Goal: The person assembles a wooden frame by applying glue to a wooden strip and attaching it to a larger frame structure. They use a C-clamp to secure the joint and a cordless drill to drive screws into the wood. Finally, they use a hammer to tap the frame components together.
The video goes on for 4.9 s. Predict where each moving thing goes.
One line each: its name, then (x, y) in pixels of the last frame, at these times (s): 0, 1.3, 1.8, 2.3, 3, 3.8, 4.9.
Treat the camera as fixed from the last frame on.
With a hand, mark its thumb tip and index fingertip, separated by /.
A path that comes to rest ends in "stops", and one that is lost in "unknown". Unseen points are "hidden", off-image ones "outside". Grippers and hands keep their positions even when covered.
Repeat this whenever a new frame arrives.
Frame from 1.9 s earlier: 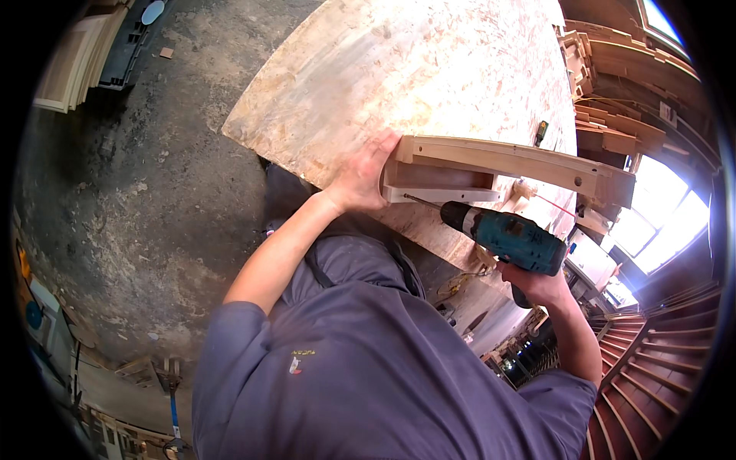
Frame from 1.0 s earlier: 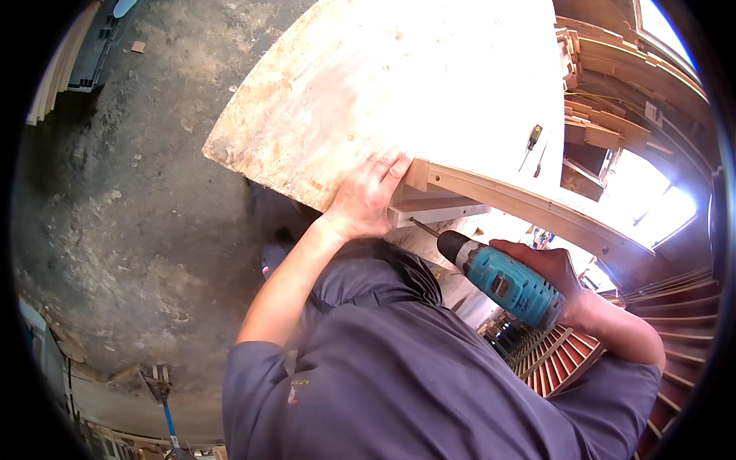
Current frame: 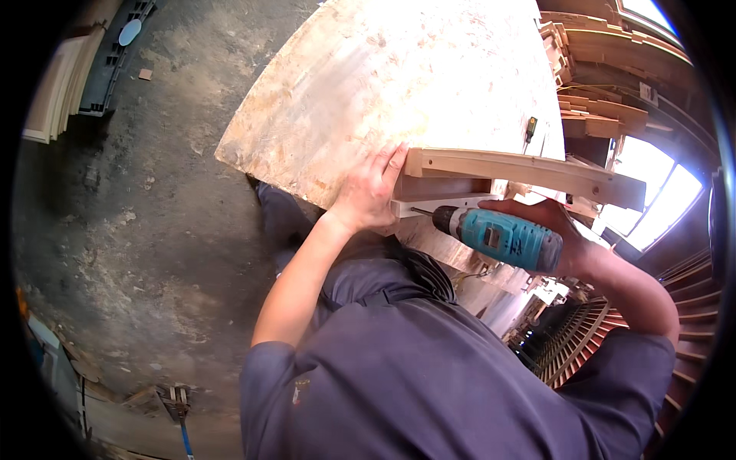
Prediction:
wooden panel frame assembly: (495, 176) (377, 83) (384, 85) (408, 95) (416, 99) (413, 97) (412, 80)
teal cordless drill: (501, 237) (485, 226) (474, 223) stops
left hand: (392, 196)/(405, 144) (362, 96)/(355, 82) (368, 81)/(340, 75) (363, 139)/(358, 137) (374, 202)/(355, 187) (347, 215)/(327, 203) (430, 195)/(420, 154)
right hand: (503, 268)/(483, 211) (477, 245)/(496, 225) (473, 218)/(492, 200) (482, 179)/(503, 159) (493, 167)/(499, 152) (486, 175)/(490, 161) (472, 167)/(472, 155)

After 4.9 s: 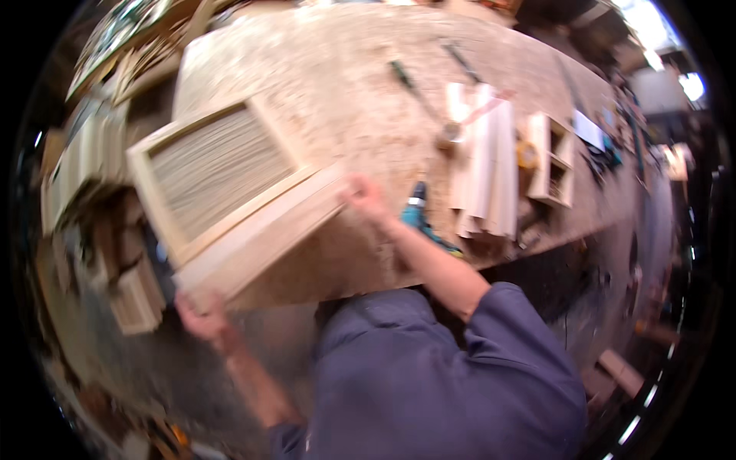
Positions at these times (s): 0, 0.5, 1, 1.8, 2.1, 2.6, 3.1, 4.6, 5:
wooden panel frame assembly: (236, 198) (211, 135) (216, 134) (220, 131) (220, 131) (220, 131) (220, 131) (194, 126) (191, 124)
claw hammer with orange handle: hidden (591, 168) (591, 168) (591, 168) (591, 168) (618, 149) (646, 126) hidden (244, 179)
left hand: (210, 291)/(188, 280) (197, 212)/(188, 207) (209, 217)/(192, 208) (450, 217)/(445, 211) (414, 235)/(408, 232) (429, 374)/(424, 374) (365, 337)/(342, 358) (216, 210)/(147, 237) (214, 210)/(144, 239)
right hand: (336, 194)/(338, 179) (378, 274)/(378, 260) (523, 252)/(523, 248) (572, 246)/(574, 244) (605, 187)/(607, 186) (606, 137)/(608, 135) (643, 129)/(638, 124) (289, 167)/(249, 130) (351, 214)/(253, 188)

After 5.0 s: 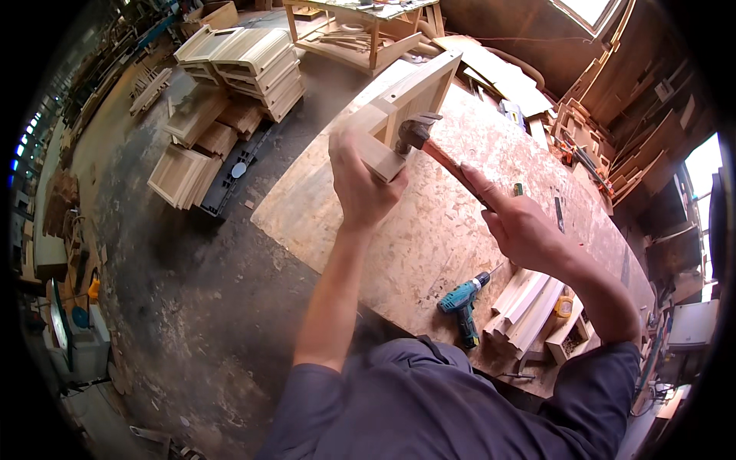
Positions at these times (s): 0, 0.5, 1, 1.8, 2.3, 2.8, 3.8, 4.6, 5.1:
wooden panel frame assembly: (400, 110) (399, 111) (397, 112) (396, 112) (398, 110) (394, 113) (343, 123) (356, 180) (355, 174)
claw hammer with orange handle: (446, 161) (445, 156) (647, 136) (452, 165) (448, 164) (466, 157) (493, 246) stops
left hand: (399, 162)/(353, 126) (400, 165)/(354, 125) (398, 163)/(356, 124) (402, 165)/(360, 126) (402, 166)/(359, 125) (396, 166)/(361, 124) (279, 84)/(279, 80) (275, 194)/(275, 189) (281, 202)/(276, 199)
right hand: (492, 219)/(469, 164) (490, 220)/(476, 165) (523, 182)/(521, 129) (497, 224)/(472, 171) (485, 217)/(462, 169) (495, 220)/(494, 173) (405, 237)/(413, 223) (410, 225)/(415, 221) (417, 225)/(422, 220)

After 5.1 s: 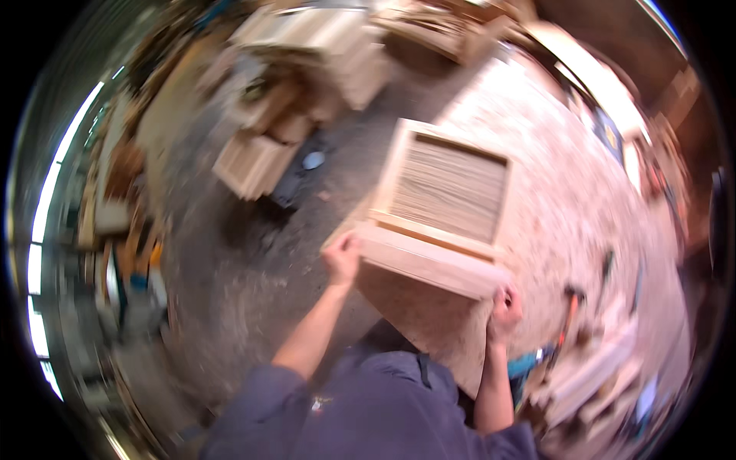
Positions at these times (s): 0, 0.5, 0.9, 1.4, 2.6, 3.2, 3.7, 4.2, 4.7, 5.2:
wooden panel frame assembly: (443, 207) (434, 207) (454, 198) (513, 186) (496, 181) (500, 170) (501, 167) (493, 197) (493, 204) (508, 197)
claw hammer with orange handle: (568, 317) (568, 317) (568, 317) (572, 309) (594, 278) (577, 284) (553, 307) (555, 292) (557, 278) (558, 264)
left hand: (356, 240)/(350, 234) (371, 235)/(361, 224) (366, 213)/(360, 190) (477, 251)/(494, 212) (488, 255)/(441, 193) (484, 252)/(467, 212) (475, 264)/(486, 255) (499, 267)/(463, 220) (454, 277)/(433, 235) (338, 368)/(338, 367)
right hand: (500, 290)/(506, 283) (452, 287)/(463, 249) (476, 280)/(497, 255) (562, 321)/(565, 322) (564, 358)/(598, 317) (560, 350)/(575, 304) (533, 338)/(552, 312) (540, 240)/(550, 208) (485, 216)/(494, 196) (533, 208)/(521, 189)

